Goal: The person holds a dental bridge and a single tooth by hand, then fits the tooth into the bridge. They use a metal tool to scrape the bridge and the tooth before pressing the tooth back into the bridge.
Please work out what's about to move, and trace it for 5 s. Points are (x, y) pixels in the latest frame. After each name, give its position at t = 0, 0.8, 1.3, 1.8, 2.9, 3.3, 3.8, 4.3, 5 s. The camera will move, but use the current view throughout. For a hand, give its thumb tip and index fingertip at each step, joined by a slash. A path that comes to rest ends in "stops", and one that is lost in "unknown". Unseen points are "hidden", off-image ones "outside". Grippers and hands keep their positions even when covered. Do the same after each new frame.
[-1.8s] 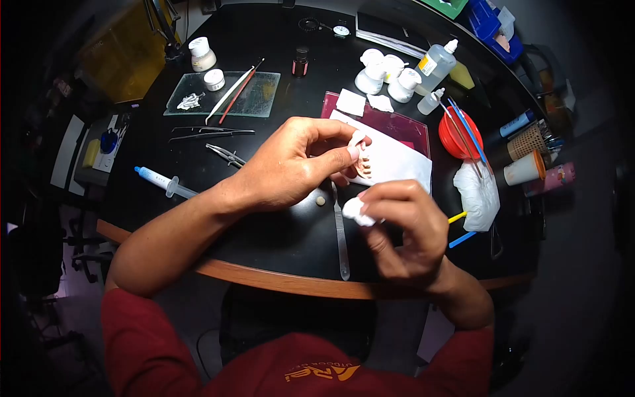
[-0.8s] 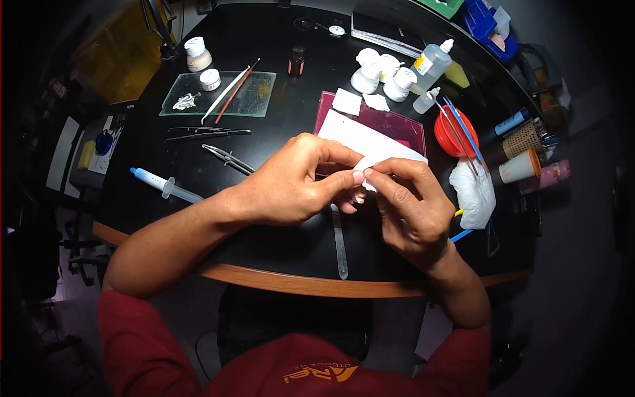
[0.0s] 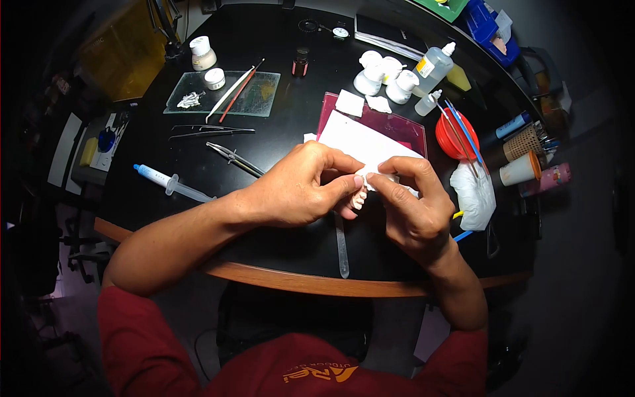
pink dental bridge model: (359, 194) (364, 193) (338, 122) (341, 128) (363, 177) (364, 184) (363, 189) (365, 181) (375, 179)
single ivory tooth crown: (319, 199) (319, 199) (319, 199) hidden (372, 174) (377, 180) (374, 184) (373, 180) (369, 173)
small crumpled white tissue wad: (372, 185) (382, 183) (363, 218) hidden (368, 220) stops
left hand: (366, 184)/(375, 183) (370, 180)/(379, 178) (337, 115)/(347, 115) (346, 126)/(351, 125) (363, 190)/(364, 171) (365, 200)/(364, 177) (364, 198)/(364, 181) (367, 193)/(369, 172) (362, 184)/(366, 167)
right hand: (389, 191)/(376, 173) (388, 186)/(385, 173) (347, 214)/(344, 205) (333, 218)/(325, 211) (379, 183)/(379, 175) (383, 188)/(384, 181) (379, 197)/(384, 185) (377, 191)/(380, 176) (378, 190)/(382, 169)

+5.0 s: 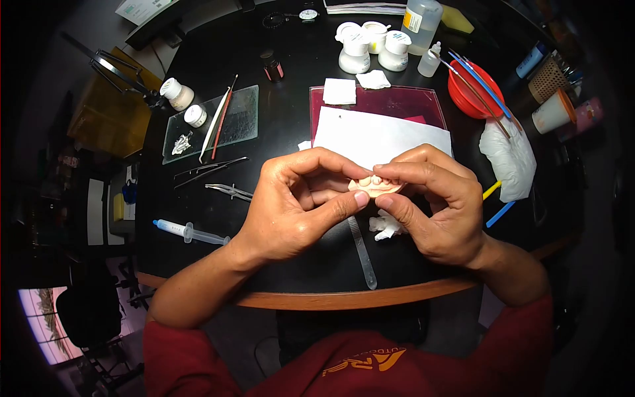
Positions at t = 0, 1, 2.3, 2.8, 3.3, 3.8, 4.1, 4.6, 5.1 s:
pink dental bridge model: (375, 188) (366, 198) (373, 199) (379, 197) (380, 199) (376, 196) stops
single ivory tooth crown: (365, 183) hidden (372, 207) (378, 206) (376, 208) (371, 201) (369, 203) stops
left hand: (360, 198)/(362, 175) (360, 210)/(363, 192) (359, 211)/(359, 175) (362, 212)/(364, 175) (361, 210)/(369, 186) (355, 203)/(369, 177) (357, 202)/(370, 175) (357, 200)/(370, 176) (357, 204)/(363, 175)
right hand: (381, 200)/(379, 175) (380, 204)/(384, 195) (384, 215)/(385, 215) (387, 217)/(391, 217) (386, 220)/(390, 219) (383, 223)/(381, 216) (382, 228)/(379, 222) (382, 230)/(381, 227) (380, 228)/(381, 222)

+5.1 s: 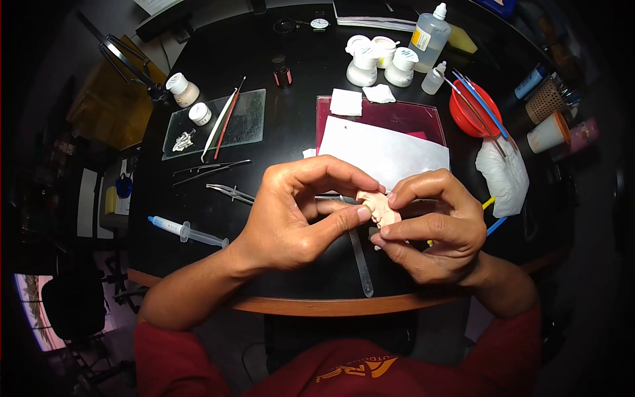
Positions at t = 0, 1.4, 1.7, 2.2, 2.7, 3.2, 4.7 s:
single ivory tooth crown: (374, 215) (374, 199) stops
left hand: (363, 213)/(370, 186) (370, 218)/(371, 189) (370, 218)/(371, 194) (369, 216)/(370, 195) (370, 218)/(370, 196) (372, 220)/(372, 198) (374, 227)/(373, 194)
right hand: (383, 237)/(386, 230) (399, 209)/(401, 196) (396, 211)/(400, 196) (382, 222)/(391, 197) stops

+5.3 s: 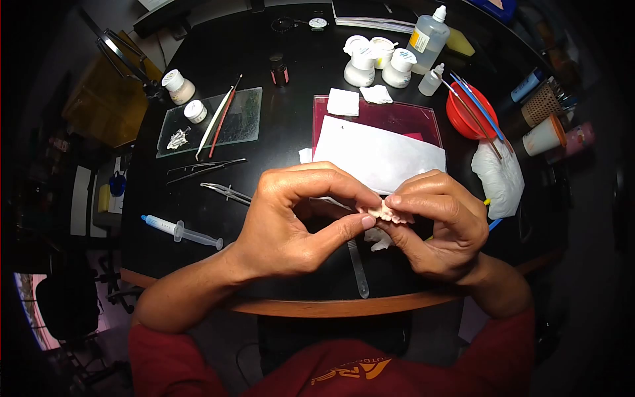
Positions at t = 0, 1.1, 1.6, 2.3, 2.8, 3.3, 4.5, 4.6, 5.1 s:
pink dental bridge model: (384, 213) (374, 213) (374, 214) (381, 217) (381, 212) (377, 211) (370, 211) stops
single ivory tooth crown: (385, 211) hidden hidden (377, 215) (374, 207) stops

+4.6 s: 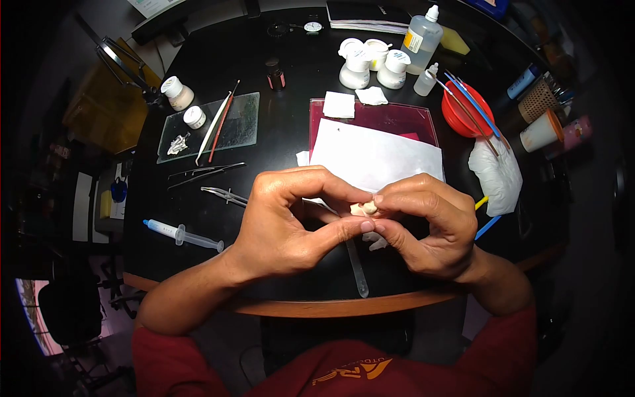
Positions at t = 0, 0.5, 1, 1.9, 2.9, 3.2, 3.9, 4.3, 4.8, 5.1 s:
pink dental bridge model: (365, 210) (366, 209) (376, 205) (373, 208) (366, 208) (366, 208) (365, 208) (378, 208) stops
right hand: (378, 221)/(377, 203) (377, 221)/(378, 203) (376, 222)/(385, 177) (375, 225)/(380, 198) (377, 225)/(371, 197) (377, 225)/(374, 202) (377, 227)/(371, 199) (376, 230)/(387, 195) (375, 229)/(384, 189) (377, 228)/(382, 188)

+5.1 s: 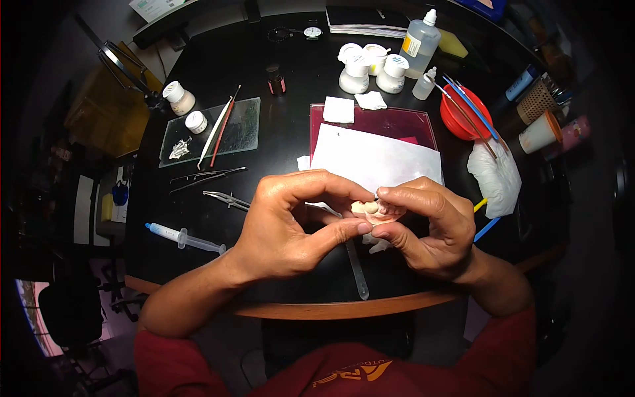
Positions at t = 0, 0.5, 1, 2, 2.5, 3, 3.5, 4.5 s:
left hand: (364, 226)/(366, 199) (366, 223)/(368, 200) (362, 225)/(365, 202) (364, 221)/(370, 202) (365, 223)/(369, 204) (368, 223)/(368, 205) (362, 229)/(365, 203) (358, 218)/(365, 181)

